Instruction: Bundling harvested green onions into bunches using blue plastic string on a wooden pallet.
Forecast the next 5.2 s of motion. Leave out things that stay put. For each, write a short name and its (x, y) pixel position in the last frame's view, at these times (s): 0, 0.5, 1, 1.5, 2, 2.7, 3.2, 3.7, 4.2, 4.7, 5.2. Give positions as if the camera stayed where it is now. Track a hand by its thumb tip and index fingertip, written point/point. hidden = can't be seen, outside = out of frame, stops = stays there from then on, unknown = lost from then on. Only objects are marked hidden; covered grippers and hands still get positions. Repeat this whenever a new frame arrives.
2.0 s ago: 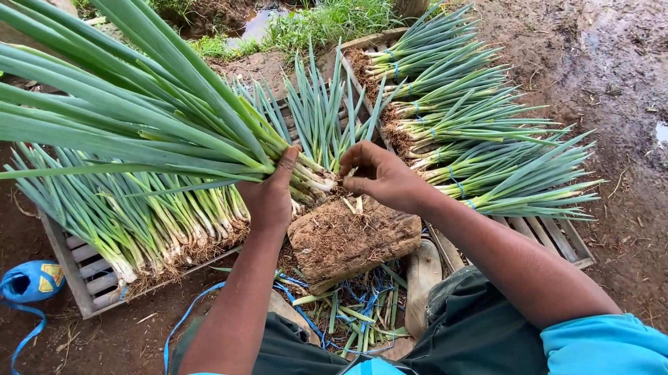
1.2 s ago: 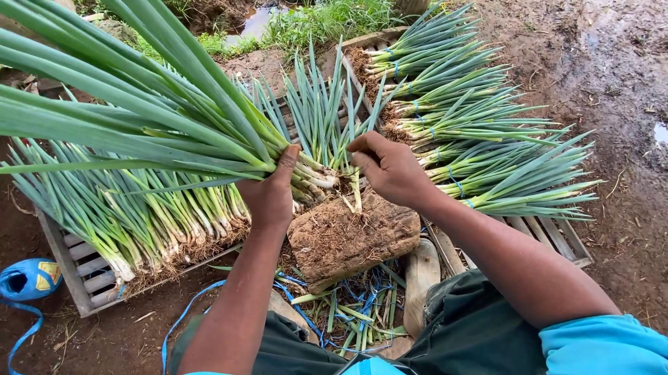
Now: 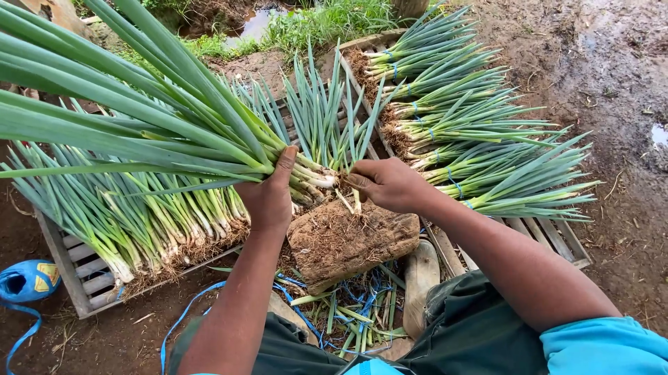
large bunch of green onions: (193, 127) (197, 125) (200, 129) (197, 126) (198, 131) (195, 128) (192, 127) (200, 126) (195, 137) (147, 149) (171, 139)
left hand: (300, 151)/(261, 137) (305, 154)/(267, 137) (307, 158)/(276, 142) (301, 157)/(268, 143) (300, 153)/(264, 143) (297, 153)/(260, 145) (294, 153)/(258, 146) (306, 153)/(267, 142) (298, 154)/(262, 145) (236, 137)/(203, 138) (274, 148)/(238, 143)
right hand: (350, 182)/(354, 192) (345, 180)/(343, 170) (370, 195)/(366, 188) (373, 188)/(365, 166) (352, 187)/(348, 184) (344, 184)/(341, 179) (351, 176)/(345, 176) (352, 182)/(343, 189) (350, 181)/(342, 186) (372, 186)/(378, 188) (336, 206)/(339, 190)

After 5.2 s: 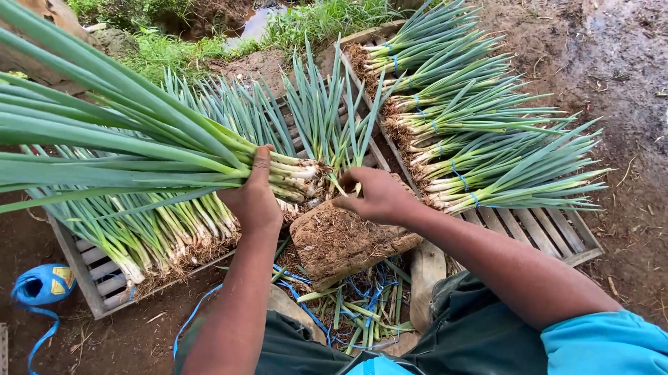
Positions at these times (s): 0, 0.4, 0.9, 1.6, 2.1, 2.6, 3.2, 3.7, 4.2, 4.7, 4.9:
large bunch of green onions: (167, 144) (182, 142) (164, 141) (191, 135) (188, 136) (230, 120) (239, 133) (244, 134) (226, 122) (245, 124) (240, 122)
left hand: (269, 149)/(234, 145) (283, 153)/(247, 147) (264, 148)/(232, 141) (289, 155)/(251, 144) (290, 154)/(264, 144) (328, 173)/(321, 151) (301, 160)/(288, 150) (288, 159)/(292, 148) (313, 164)/(309, 147) (321, 171)/(311, 154) (321, 168)/(293, 148)
right hand: (334, 204)/(337, 188) (343, 184)/(335, 190) (354, 214)/(349, 224) (346, 190)/(339, 196) (368, 213)/(351, 182) (332, 197)/(323, 165) (353, 162)/(351, 147) (344, 167)/(347, 149) (327, 184)/(323, 168) (319, 193)/(317, 177) (327, 204)/(322, 190)

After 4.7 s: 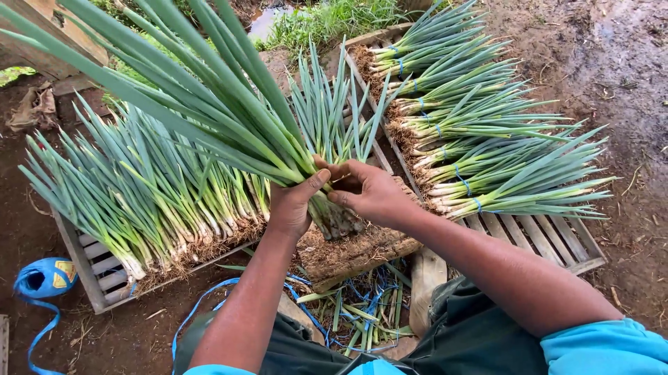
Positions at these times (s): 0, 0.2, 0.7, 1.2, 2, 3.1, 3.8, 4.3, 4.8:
large bunch of green onions: (250, 123) (245, 122) (249, 135) (258, 133) (264, 123) (270, 129) (271, 138) (271, 131) (260, 131)
left hand: (324, 172)/(315, 155) (325, 169)/(297, 149) (309, 160)/(298, 159) (322, 165)/(310, 163) (324, 168)/(305, 147) (326, 184)/(311, 154) (295, 165)/(290, 153) (322, 177)/(312, 156) (318, 176)/(311, 155)
right hand: (322, 195)/(321, 178) (329, 206)/(325, 191) (322, 199)/(316, 183) (331, 196)/(325, 198) (333, 213)/(331, 206) (343, 208)/(332, 199) (344, 203)/(332, 191) (338, 203)/(331, 200) (337, 204)/(323, 185)

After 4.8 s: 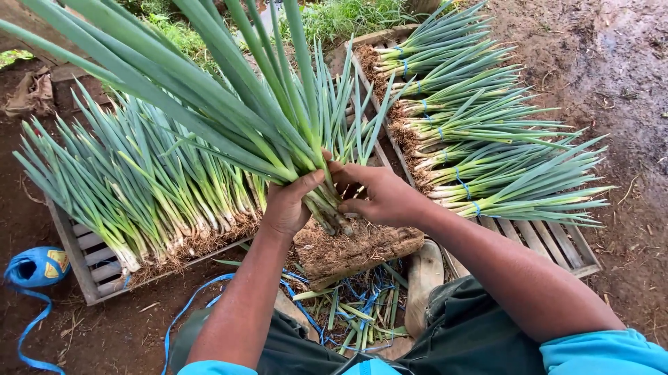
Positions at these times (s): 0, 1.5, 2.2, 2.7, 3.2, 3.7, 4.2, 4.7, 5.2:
large bunch of green onions: (266, 125) (219, 133) (195, 134) (204, 128) (210, 126) (285, 124) (275, 129) (275, 131) (268, 132)
left hand: (323, 173)/(316, 151) (289, 140)/(283, 142) (261, 138)/(260, 143) (272, 139)/(256, 139) (283, 143)/(263, 142) (307, 148)/(299, 151) (322, 160)/(310, 149) (326, 171)/(310, 153) (317, 182)/(314, 159)
right hand: (341, 202)/(328, 182) (317, 216)/(316, 159) (339, 184)/(346, 172) (333, 221)/(335, 204) (314, 228)/(319, 172) (323, 218)/(322, 209) (309, 220)/(329, 194) (333, 168)/(333, 169) (335, 164)/(336, 158)

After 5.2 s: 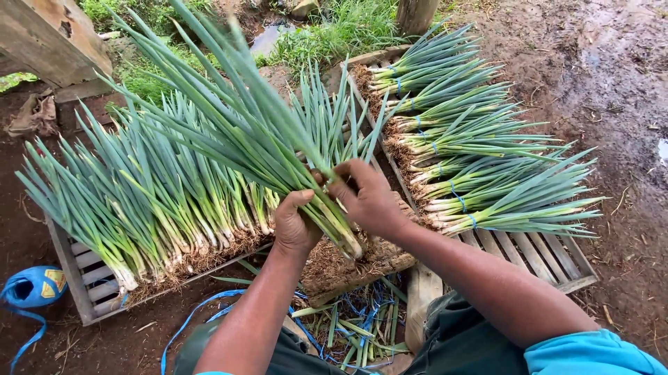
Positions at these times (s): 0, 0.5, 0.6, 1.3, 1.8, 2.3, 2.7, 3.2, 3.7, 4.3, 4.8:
large bunch of green onions: (266, 151) (257, 150) (258, 151) (237, 145) (239, 145) (231, 149) (220, 149) (197, 154) (171, 160) stops
forked green onion sprig: (363, 146) (363, 146) (363, 146) (363, 146) (363, 146) (363, 146) (363, 146) (347, 162) (349, 154) (361, 159) (361, 159)
left hand: (314, 198)/(311, 176) (323, 187)/(310, 168) (324, 189)/(313, 165) (299, 168)/(300, 171) (313, 169)/(299, 168) (303, 180)/(295, 168) (286, 175)/(273, 169) (262, 176)/(248, 172) (239, 173)/(225, 170) stops
right hand: (331, 180)/(332, 175) (320, 196)/(318, 178) (321, 194)/(325, 186) (312, 242)/(312, 208) (317, 234)/(318, 211) (307, 242)/(321, 204) (346, 173)/(344, 173) (341, 213)/(353, 201) (360, 203)/(368, 187) (311, 198)/(316, 188) (322, 194)/(324, 185)

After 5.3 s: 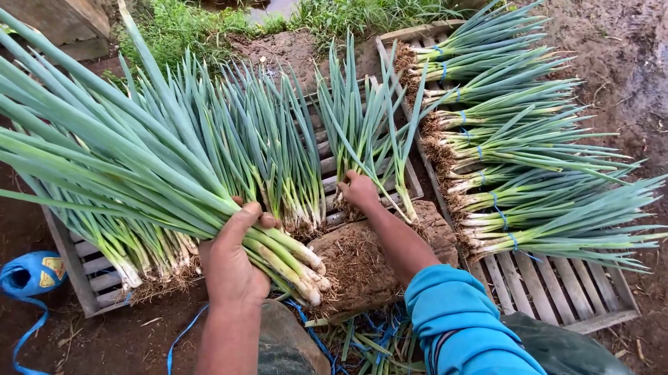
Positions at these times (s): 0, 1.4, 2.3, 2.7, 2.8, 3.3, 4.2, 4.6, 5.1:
large bunch of green onions: (167, 190) (277, 187) (289, 180) (241, 175) (227, 186) (223, 185) (241, 190) (258, 194) (239, 175)
left hand: (258, 208)/(239, 202) (334, 279)/(343, 176) (331, 241)/(350, 222) (319, 203)/(319, 191) (299, 192)/(305, 194) (310, 190)/(294, 190) (322, 195)/(296, 181) (323, 191)/(311, 189) (332, 184)/(308, 183)
right hand: (335, 190)/(342, 187) (392, 297)/(367, 247) (379, 284)/(365, 274) (377, 292)/(353, 237) (395, 338)/(364, 223) (345, 259)/(347, 225) (459, 209)/(382, 205) (463, 229)/(368, 211) (362, 246)/(349, 205)

